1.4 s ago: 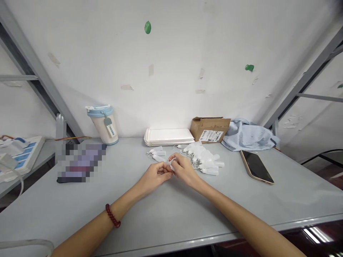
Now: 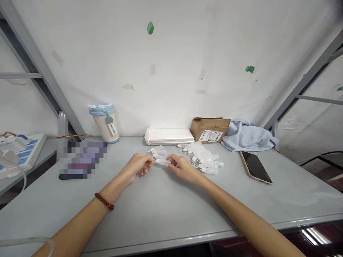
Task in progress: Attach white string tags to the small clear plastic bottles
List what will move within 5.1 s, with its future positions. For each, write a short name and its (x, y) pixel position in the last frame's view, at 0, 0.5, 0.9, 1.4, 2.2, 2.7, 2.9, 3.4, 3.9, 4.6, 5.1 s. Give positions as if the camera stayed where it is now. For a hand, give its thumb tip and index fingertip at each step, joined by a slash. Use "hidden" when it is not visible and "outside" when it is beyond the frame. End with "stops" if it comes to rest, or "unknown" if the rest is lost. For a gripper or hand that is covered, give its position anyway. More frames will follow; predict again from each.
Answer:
small clear plastic bottle with white cap and string: (162, 162) (160, 163) (164, 160) (166, 157) (167, 155) (167, 156) (166, 154) stops
small clear plastic bottle with white cap and string: hidden hidden hidden hidden hidden hidden hidden (186, 147) (182, 149) (170, 160) (169, 161)
left hand: (153, 159)/(152, 163) (152, 160)/(152, 164) (157, 160)/(158, 165) (158, 162)/(159, 162) (156, 160)/(157, 155) (157, 160)/(159, 155) (167, 174)/(172, 165) (163, 168)/(166, 162) (163, 167)/(168, 160) (161, 157)/(163, 157) (164, 159)/(164, 156)
right hand: (167, 165)/(165, 162) (168, 166)/(167, 165) (168, 168)/(163, 164) (169, 167)/(166, 163) (177, 158)/(171, 155) (191, 150)/(184, 148) (193, 151)/(183, 149) (192, 153)/(184, 152) (183, 151)/(177, 148) (172, 158)/(165, 160) (171, 159)/(165, 162)

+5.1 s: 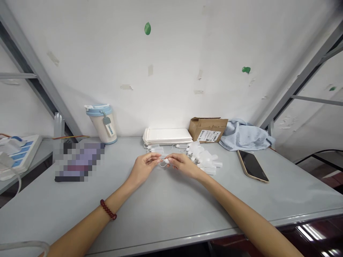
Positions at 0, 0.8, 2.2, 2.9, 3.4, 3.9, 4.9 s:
left hand: (162, 159)/(162, 156) (162, 159)/(161, 156) (161, 163)/(163, 159) (160, 163)/(163, 159) (161, 160)/(161, 161) (161, 159)/(161, 166) (161, 161)/(159, 167)

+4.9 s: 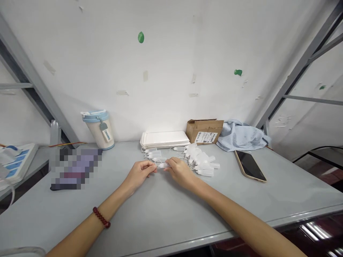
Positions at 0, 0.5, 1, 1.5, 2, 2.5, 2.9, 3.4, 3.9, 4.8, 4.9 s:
small clear plastic bottle with white cap and string: (163, 166) (162, 166) (162, 161) (161, 163) (160, 163) (160, 163) (158, 164) (156, 164) stops
left hand: (158, 164)/(157, 171) (157, 165)/(155, 173) (155, 162)/(155, 159) (154, 163)/(152, 169) (151, 162)/(152, 163) (151, 163)/(150, 159) (150, 164)/(149, 159) (149, 163)/(148, 160) (150, 163)/(149, 159) stops
right hand: (166, 168)/(165, 165) (164, 169)/(164, 167) (165, 161)/(165, 168) (166, 164)/(165, 162) (170, 165)/(167, 161) (167, 168)/(166, 160) (167, 168)/(163, 160) (167, 166)/(163, 159) (165, 168)/(162, 161) (182, 154)/(178, 151) (181, 156)/(177, 152)

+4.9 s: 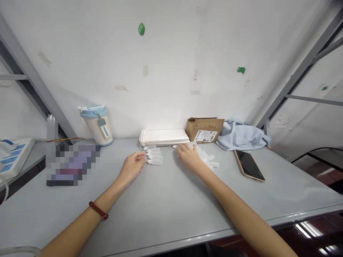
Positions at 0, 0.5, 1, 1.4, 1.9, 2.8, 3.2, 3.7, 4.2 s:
small clear plastic bottle with white cap and string: (177, 146) (177, 146) (174, 148) (169, 150) (163, 154) (161, 156) stops
left hand: (148, 158)/(147, 155) (149, 158)/(148, 155) (149, 159)/(149, 156) (151, 158)/(151, 155) (155, 158)/(154, 158) (154, 157)/(154, 160) stops
right hand: (181, 153)/(177, 150) (181, 153)/(178, 150) (179, 156)/(173, 154) (174, 154)/(167, 151) (170, 157)/(163, 157) (169, 159)/(162, 160) stops

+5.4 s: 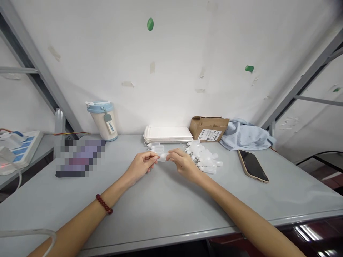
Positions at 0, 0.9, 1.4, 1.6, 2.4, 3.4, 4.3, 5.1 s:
small clear plastic bottle with white cap and string: (165, 156) (164, 158) (164, 156) (163, 157) (161, 153) (159, 150) stops
left hand: (160, 157)/(160, 160) (160, 158)/(158, 164) (159, 155)/(158, 161) (159, 157)/(156, 164) (157, 155)/(154, 160) (149, 151)/(148, 146) (149, 153)/(147, 145) (148, 152)/(145, 144)
right hand: (175, 158)/(167, 162) (174, 162)/(165, 165) (174, 159)/(166, 162) (172, 160)/(165, 163) (173, 156)/(167, 158) (196, 144)/(190, 142) (202, 163)/(199, 162) (197, 150)/(195, 154)

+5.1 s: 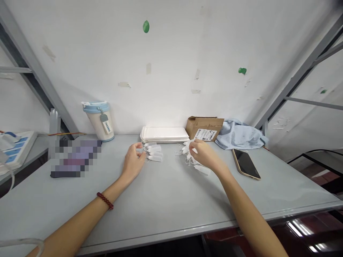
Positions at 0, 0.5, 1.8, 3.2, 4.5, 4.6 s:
small clear plastic bottle with white cap and string: (193, 151) (175, 158) (170, 162) (167, 166) (167, 158) (167, 159)
left hand: (144, 151)/(142, 144) (154, 156)/(155, 151) (165, 162)/(162, 172) (164, 161)/(160, 171) (160, 158)/(157, 166) (160, 158)/(157, 167)
right hand: (192, 150)/(191, 153) (174, 151)/(176, 154) (168, 157)/(169, 165) (164, 162)/(167, 170) (169, 158)/(166, 158) (169, 159)/(166, 158)

